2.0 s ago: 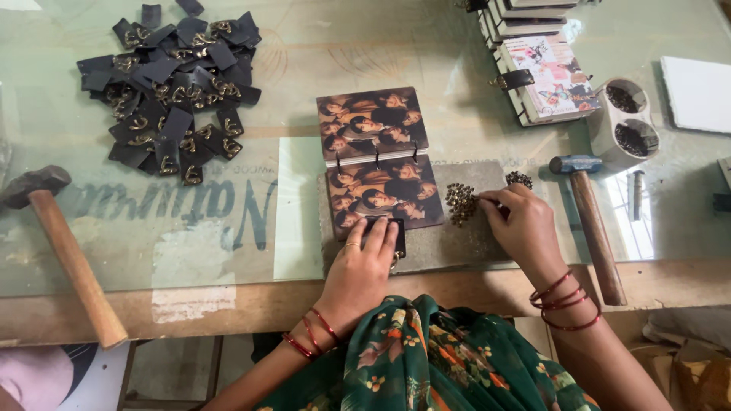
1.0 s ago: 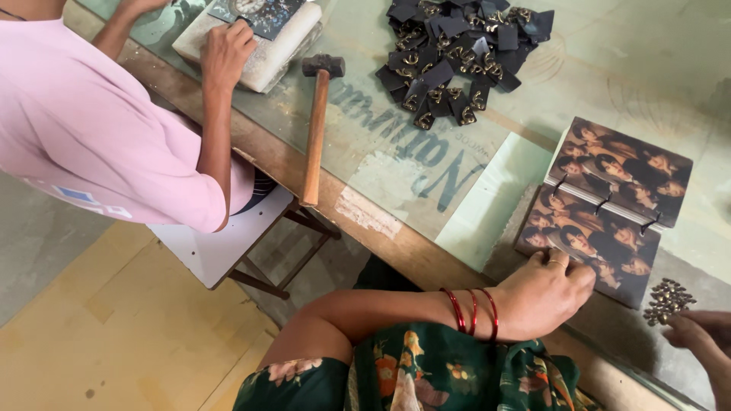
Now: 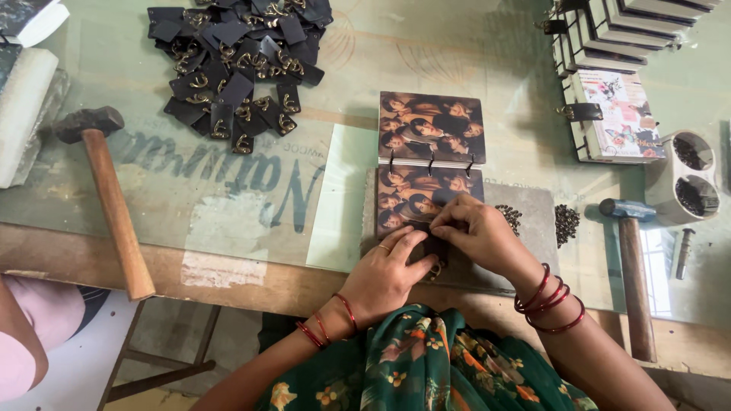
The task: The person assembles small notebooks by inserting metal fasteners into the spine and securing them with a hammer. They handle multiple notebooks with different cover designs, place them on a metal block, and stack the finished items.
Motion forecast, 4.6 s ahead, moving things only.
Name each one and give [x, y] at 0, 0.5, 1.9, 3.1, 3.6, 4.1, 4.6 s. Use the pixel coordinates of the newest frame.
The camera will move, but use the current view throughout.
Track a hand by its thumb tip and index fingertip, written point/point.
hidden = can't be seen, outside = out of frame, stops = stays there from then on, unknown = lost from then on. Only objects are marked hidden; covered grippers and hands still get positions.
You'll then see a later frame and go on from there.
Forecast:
blue-headed hammer with wooden handle: [634, 271] [634, 271] [634, 271] [634, 271] [636, 244] [513, 258] [502, 258]
right hand: [439, 232]/[437, 227] [431, 233]/[434, 225] [517, 223]/[521, 218] [446, 227]/[452, 214] [630, 280]/[658, 260] [526, 303]/[540, 257] [502, 302]/[507, 258]

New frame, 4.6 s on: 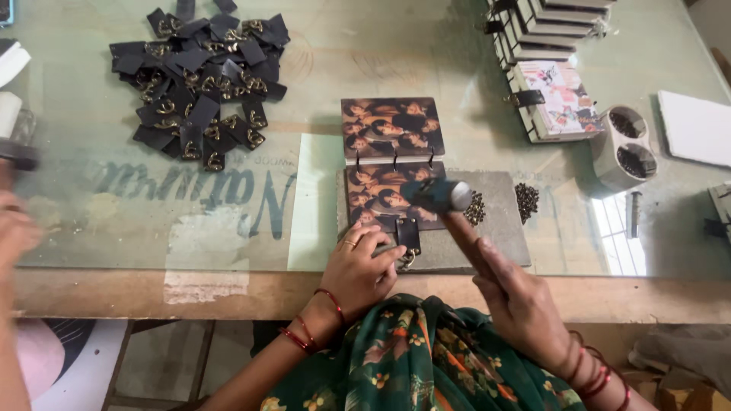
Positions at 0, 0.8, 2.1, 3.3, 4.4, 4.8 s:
notebook with dark portrait cover: [395, 162] [393, 162] [396, 162] [408, 187] [557, 90] [564, 84]
blue-headed hammer with wooden handle: [465, 236] [462, 248] [595, 220] stops
black leather tab with brass clasp: [408, 240] [405, 240] [404, 239] [444, 142] [522, 94] [522, 94]
left hand: [390, 264]/[399, 248] [388, 267]/[398, 252] [405, 249]/[393, 223] [326, 196]/[320, 172] [342, 232]/[339, 214] [344, 227]/[344, 209]
right hand: [475, 282]/[473, 239] [476, 290]/[478, 250] [450, 186]/[461, 165] [448, 209]/[449, 165] [594, 94]/[599, 89] [575, 82]/[581, 74]

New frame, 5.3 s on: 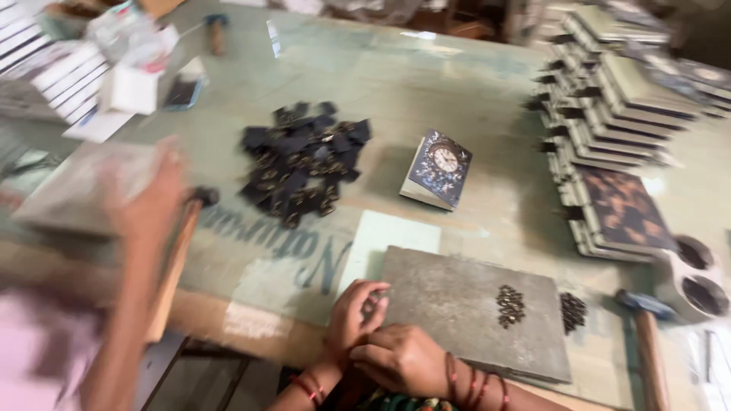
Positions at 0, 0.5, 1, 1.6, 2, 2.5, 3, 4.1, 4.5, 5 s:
notebook with clock cover: [437, 170] [437, 170] [476, 162] [491, 187] [429, 221] [428, 241] [438, 253] [454, 239] [444, 223] [448, 223]
black leather tab with brass clasp: hidden hidden hidden [466, 199] [444, 237] [413, 291] [393, 313] stops
left hand: [383, 300]/[384, 287] [408, 216]/[407, 195] [461, 157]/[457, 142] [478, 211]/[452, 175] [441, 222]/[451, 224] [409, 276]/[417, 268] [387, 289]/[370, 273] [406, 297]/[430, 282] [437, 240]/[445, 236] [449, 238]/[456, 230]
right hand: [362, 367]/[355, 355] [374, 352]/[369, 338] [496, 251]/[485, 245] [515, 203]/[520, 184] [450, 255]/[419, 234] [450, 263]/[433, 246] [457, 296]/[453, 283] [585, 338]/[589, 333] [594, 335]/[596, 330] [595, 324]/[599, 322]

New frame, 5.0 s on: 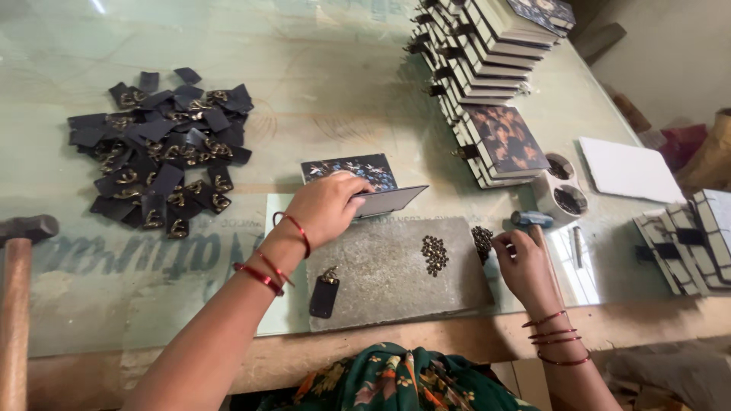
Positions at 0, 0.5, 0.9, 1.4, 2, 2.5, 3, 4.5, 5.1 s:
left hand: [363, 201]/[367, 191] [358, 190]/[359, 176] [359, 190]/[361, 178] [359, 195]/[363, 182] [366, 202]/[368, 195] [363, 198]/[364, 191] [365, 190]/[366, 183] [366, 192]/[368, 184] [368, 180]/[377, 170]
right hand: [497, 243]/[499, 240] [377, 193]/[377, 186] [377, 194]/[378, 186] [374, 196]/[384, 185] [461, 209]/[466, 199] [493, 250]/[495, 245] [496, 250]/[498, 247] [499, 254]/[499, 250] [395, 188]/[397, 183]

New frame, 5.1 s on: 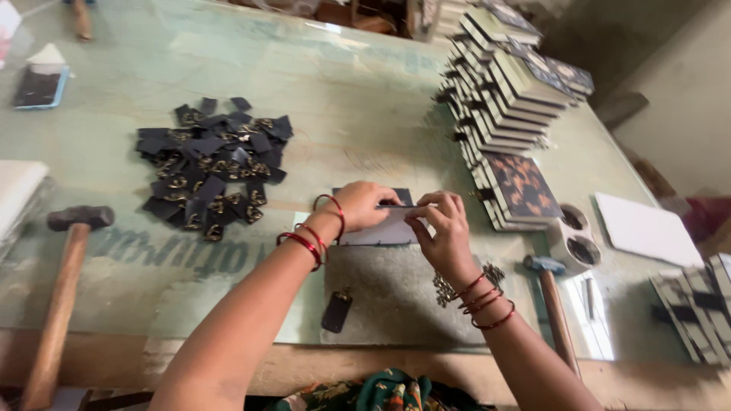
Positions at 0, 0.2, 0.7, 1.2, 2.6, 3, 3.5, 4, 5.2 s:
notebook with clock cover: [377, 217] [376, 217] [376, 218] [385, 218] [369, 240] stops
black leather tab with brass clasp: [337, 311] [337, 311] [337, 311] [337, 311] [412, 320] [383, 311] [381, 310] [379, 315] [376, 314]
left hand: [389, 212]/[398, 204] [389, 211]/[397, 202] [390, 212]/[399, 203] [390, 222]/[400, 216] [369, 330]/[372, 301] [363, 324]/[366, 299] [366, 327]/[370, 294] [369, 330]/[377, 294] [365, 338]/[375, 315]
right hand: [414, 221]/[416, 216] [404, 216]/[408, 211] [404, 216]/[410, 209] [368, 292]/[351, 273] [412, 311]/[405, 306] [389, 298]/[389, 294] [387, 300]/[388, 291] [467, 307]/[466, 300] [379, 298]/[376, 292]

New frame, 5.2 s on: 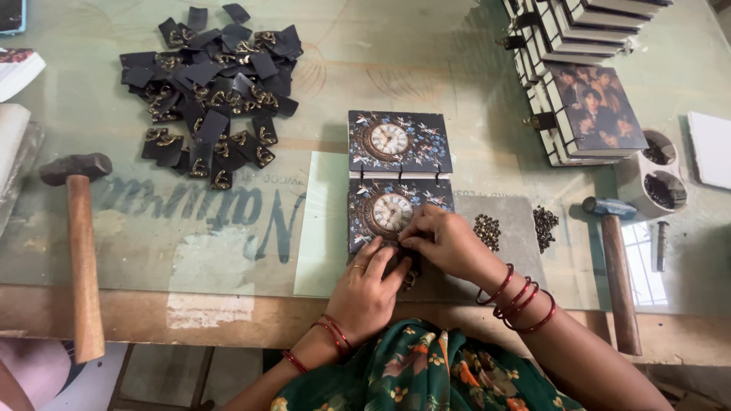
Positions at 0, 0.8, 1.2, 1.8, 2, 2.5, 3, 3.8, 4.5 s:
blue-headed hammer with wooden handle: [617, 268] [617, 268] [617, 268] [617, 268] [617, 268] [617, 268] [617, 268] [511, 251] [449, 266]
right hand: [409, 243]/[406, 237] [427, 228]/[428, 221] [509, 255]/[508, 245] [462, 245]/[460, 237] [425, 245]/[423, 238] [421, 246]/[416, 241] [412, 246]/[426, 227] [525, 293]/[526, 255] [459, 303]/[451, 253]

